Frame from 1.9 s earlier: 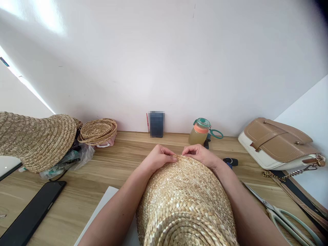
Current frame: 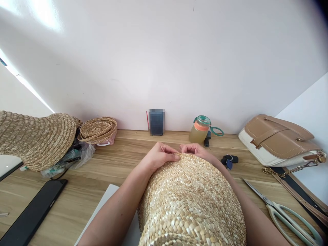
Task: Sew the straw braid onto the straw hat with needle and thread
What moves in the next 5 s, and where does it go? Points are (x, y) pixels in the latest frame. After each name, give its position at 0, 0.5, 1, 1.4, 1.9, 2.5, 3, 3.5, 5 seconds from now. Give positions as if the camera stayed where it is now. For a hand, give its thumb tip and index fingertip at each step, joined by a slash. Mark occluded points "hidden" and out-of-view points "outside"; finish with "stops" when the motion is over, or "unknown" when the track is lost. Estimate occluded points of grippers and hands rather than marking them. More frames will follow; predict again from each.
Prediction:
right hand: (184, 155)/(186, 158) (182, 156)/(184, 157) (184, 154)/(185, 158) (185, 154)/(186, 159) (184, 155)/(183, 158) (186, 158)/(187, 160) (183, 160)/(184, 157) (199, 160)/(192, 153) (199, 137)/(198, 141)

